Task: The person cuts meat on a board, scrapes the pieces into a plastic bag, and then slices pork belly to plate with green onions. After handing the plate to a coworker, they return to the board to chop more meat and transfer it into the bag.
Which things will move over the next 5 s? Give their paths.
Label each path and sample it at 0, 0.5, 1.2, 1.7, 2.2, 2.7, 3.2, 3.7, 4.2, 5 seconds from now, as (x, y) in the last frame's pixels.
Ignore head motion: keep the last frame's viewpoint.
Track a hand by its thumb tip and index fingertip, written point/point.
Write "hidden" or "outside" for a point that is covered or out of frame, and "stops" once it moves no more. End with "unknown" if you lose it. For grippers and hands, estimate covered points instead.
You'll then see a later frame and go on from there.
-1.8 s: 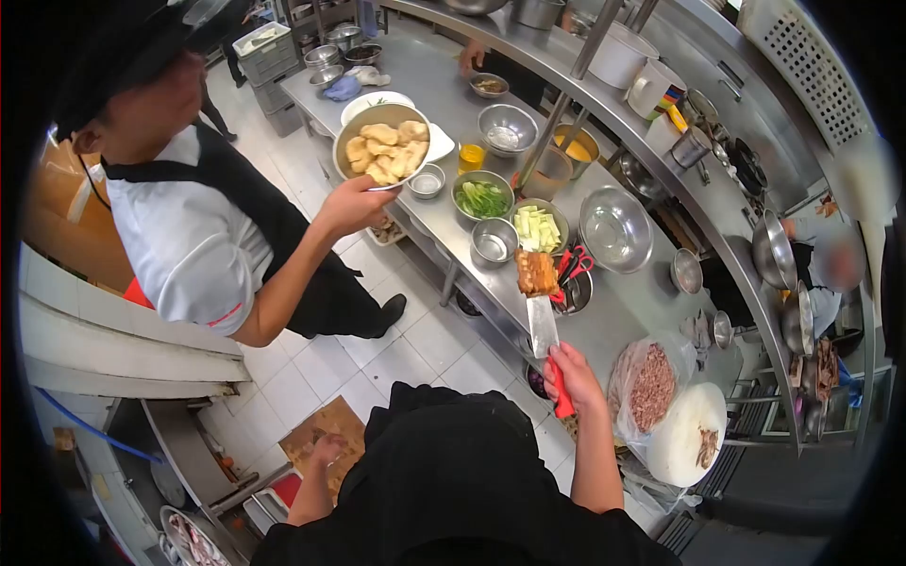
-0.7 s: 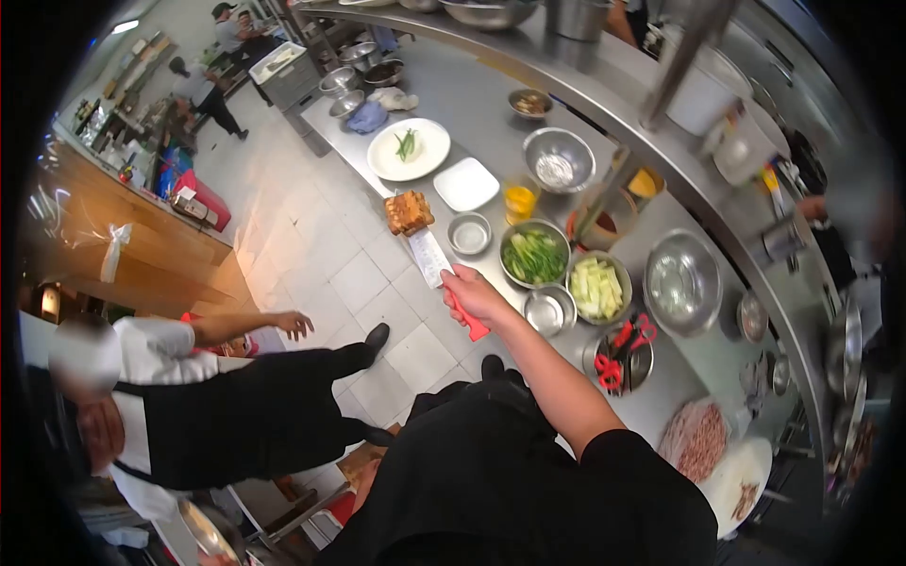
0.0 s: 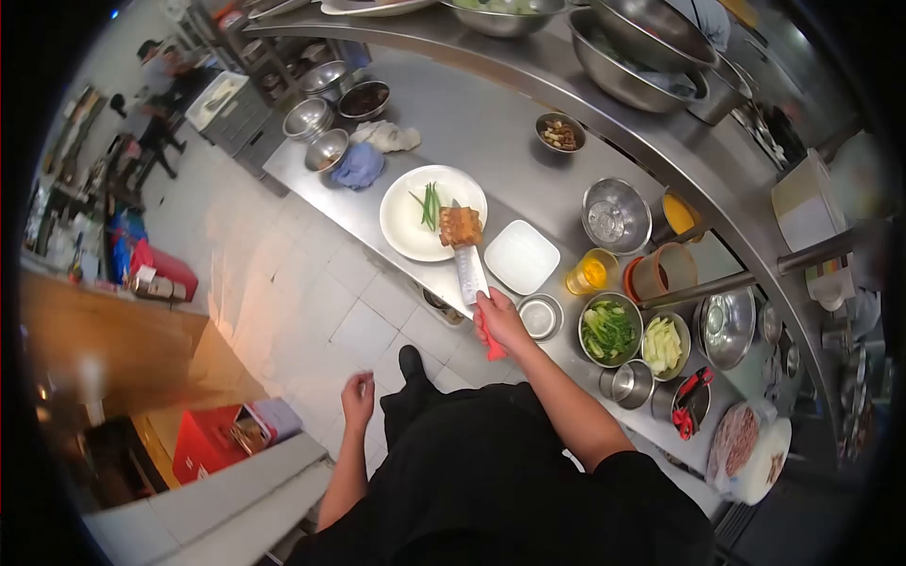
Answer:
red-handled kitchen knife: (476, 290) (463, 280) (467, 354) (454, 347) (440, 315) (435, 299) (438, 295) (444, 293) (452, 302) (489, 363)
sliced crispy pork belly portion: (459, 226) (471, 217) (469, 214) (447, 206) stops
left hand: (370, 380)/(369, 375) (456, 235)/(456, 213) (457, 232)/(456, 212) (391, 241)/(393, 225) (374, 240)/(372, 229) (361, 236)/(360, 227) (365, 236)/(364, 228) (366, 234)/(363, 227) (374, 241)/(371, 233) (349, 317)/(343, 312)
right hand: (476, 293)/(477, 307) (465, 278)/(460, 290) (464, 377)/(456, 392) (435, 373)/(426, 381) (425, 347)/(419, 360) (422, 331)/(416, 346) (424, 327)/(419, 341) (432, 327)/(426, 340) (439, 335)/(434, 349) (483, 399)/(482, 412)

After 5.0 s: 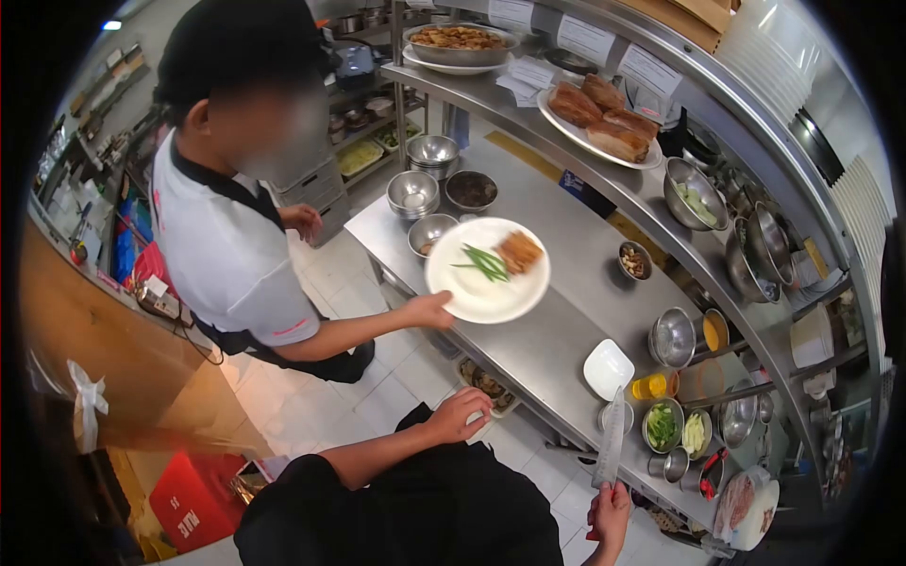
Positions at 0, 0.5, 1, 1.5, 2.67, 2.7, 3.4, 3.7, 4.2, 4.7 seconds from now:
red-handled kitchen knife: (609, 456) (553, 460) (581, 510) outside outside outside (758, 540) (763, 531) (758, 528) (733, 560)
small steel bowl: hidden hidden (765, 409) (765, 409) hidden hidden hidden hidden (733, 536) outside
left hand: (487, 420)/(484, 415) (445, 381)/(442, 376) (388, 398)/(383, 394) (549, 479)/(549, 477) (749, 518)/(749, 517) (750, 515)/(750, 513) (750, 416)/(746, 414) (748, 418)/(744, 415) (706, 549)/(703, 552) outside
right hand: (604, 482)/(601, 493) (542, 486)/(538, 495) (565, 532)/(558, 540) outside outside outside (751, 555)/(747, 559) (756, 548)/(753, 552) (758, 540)/(756, 540) (730, 564)/(731, 563)

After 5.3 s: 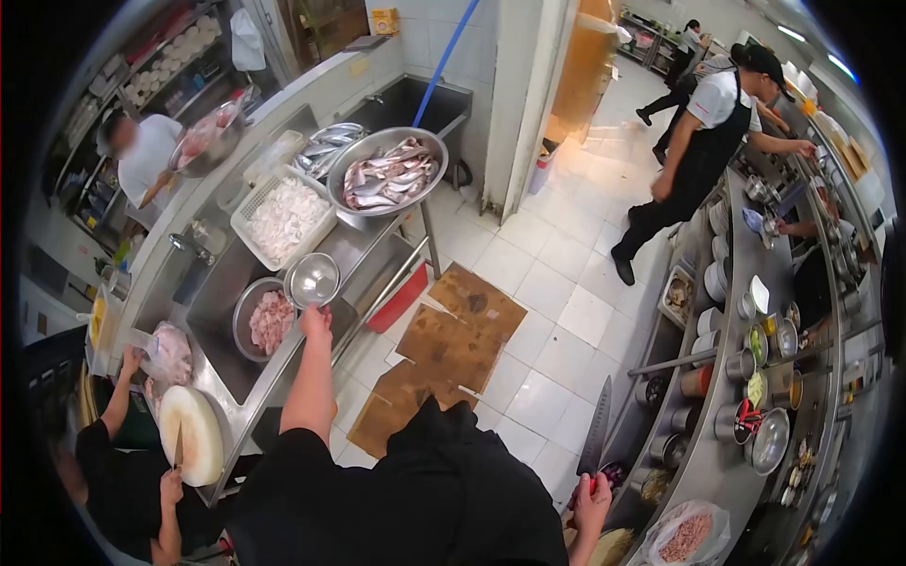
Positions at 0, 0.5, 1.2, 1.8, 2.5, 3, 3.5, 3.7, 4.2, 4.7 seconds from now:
red-handled kitchen knife: (595, 441) (616, 455) (683, 499) (708, 400) (739, 300) (740, 291) (709, 305) (706, 306) (652, 401) (555, 497)
small steel bowl: (313, 280) (336, 250) (336, 250) hidden hidden hidden hidden hidden hidden hidden
left hand: (315, 301)/(317, 301) (361, 269)/(366, 275) (504, 384)/(495, 381) (557, 283)/(548, 283) (586, 258)/(576, 259) (607, 228)/(599, 227) (631, 201)/(627, 202) (630, 215)/(625, 216) (631, 246)/(627, 244) (669, 425)/(667, 426)
right hand: (586, 474)/(582, 483) (598, 486)/(595, 490) (673, 509)/(671, 512) (699, 415)/(696, 428) (739, 306)/(740, 317) (745, 293)/(745, 304) (707, 308)/(704, 318) (702, 308)/(697, 318) (637, 398)/(627, 410) (542, 479)/(528, 481)

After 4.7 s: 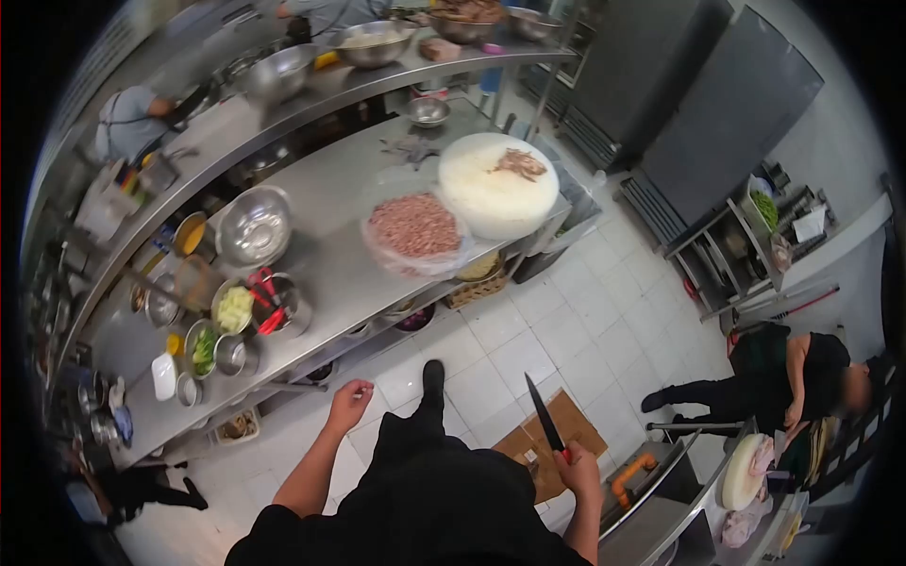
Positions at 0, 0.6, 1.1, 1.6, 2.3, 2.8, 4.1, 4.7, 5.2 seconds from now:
red-handled kitchen knife: (546, 422) (624, 295) (595, 179) (567, 163) (562, 155) (549, 145) (521, 154) stops
pile of cooked meat strips: (520, 164) (520, 164) (524, 161) (528, 157) (530, 161) (532, 150) (526, 155) stops
left hand: (370, 392)/(370, 389) (503, 161)/(505, 155) (506, 165)/(510, 158) (524, 159)/(520, 140) (548, 166)/(525, 142) (543, 151)/(524, 133) (532, 160)/(530, 154) stops
right hand: (555, 455)/(566, 456) (622, 322)/(623, 331) (617, 193)/(620, 196) (589, 176)/(589, 178) (583, 169)/(585, 172) (573, 158)/(571, 157) (552, 162)/(552, 158) stops

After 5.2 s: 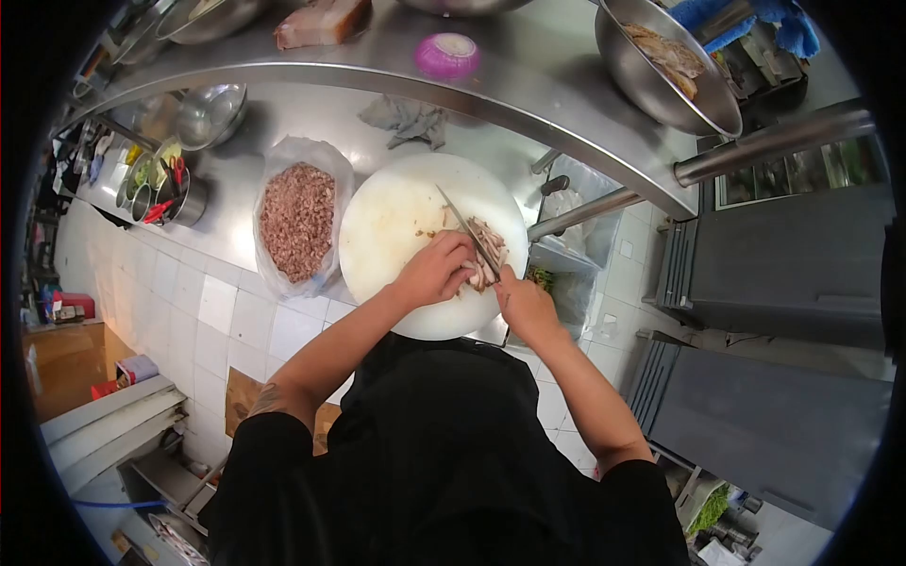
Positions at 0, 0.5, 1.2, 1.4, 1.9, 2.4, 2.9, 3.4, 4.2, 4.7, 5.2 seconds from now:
red-handled kitchen knife: (477, 243) (480, 248) (471, 250) (480, 260) (475, 263) (469, 264) (459, 252) (459, 250) (464, 260) (457, 257) (454, 258)
left hand: (468, 275)/(470, 263) (468, 273)/(468, 260) (465, 274)/(463, 267) (464, 279)/(463, 272) (461, 277)/(462, 273) (456, 273)/(460, 269) (443, 295)/(444, 259) (447, 293)/(442, 259) (439, 280)/(445, 273) stops
right hand: (497, 287)/(507, 284) (503, 293)/(513, 286) (488, 295)/(499, 290) (499, 307)/(512, 301) (494, 310)/(504, 293) (486, 310)/(497, 300) (475, 303)/(487, 288) (476, 303)/(487, 295) (481, 308)/(494, 303) (480, 307)/(491, 299) (474, 312)/(484, 301)

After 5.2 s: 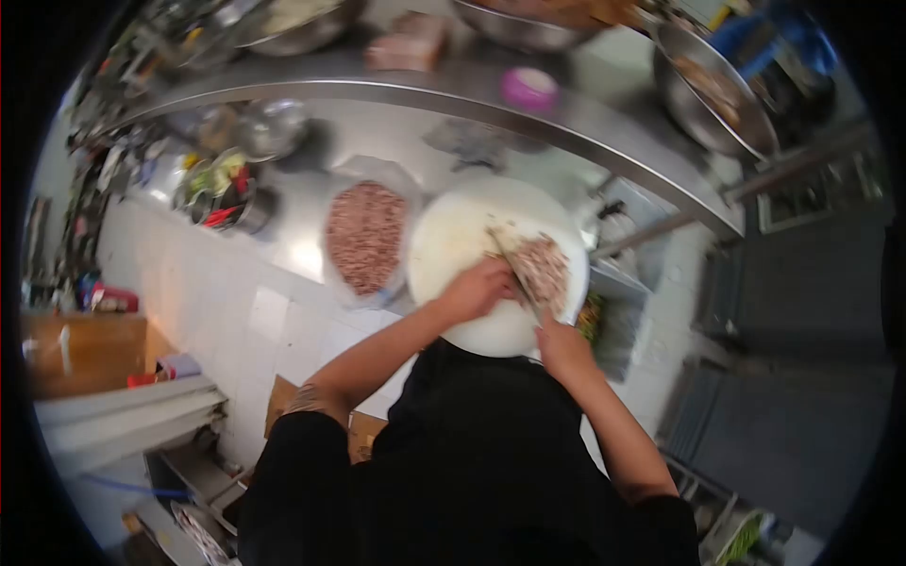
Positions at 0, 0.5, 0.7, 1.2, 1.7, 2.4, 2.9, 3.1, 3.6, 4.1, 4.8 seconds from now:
red-handled kitchen knife: (518, 277) (508, 267) (513, 287) (501, 273) (505, 281) (514, 266) (529, 310) (580, 293) (597, 352) (585, 354) (567, 295)
pile of cooked meat strips: (535, 270) (537, 269) (536, 272) (535, 271) (534, 270) (536, 266) (551, 271) (554, 279) (544, 274) (540, 287) (518, 273)
left hand: (508, 296)/(509, 287) (501, 300)/(503, 290) (497, 297)/(500, 291) (484, 291)/(494, 290) (483, 291)/(493, 289) (485, 297)/(495, 290) (524, 306)/(527, 286) (539, 288)/(546, 263) (547, 304)/(556, 293) (520, 314)/(547, 302) (538, 284)/(532, 250)
right hand: (536, 329)/(545, 319) (526, 312)/(536, 306) (532, 332)/(542, 325) (519, 317)/(529, 306) (525, 324)/(538, 309) (529, 318)/(541, 300) (544, 348)/(553, 328) (587, 353)/(600, 335) (568, 406)/(589, 399) (555, 400)/(576, 393) (570, 338)/(569, 327)

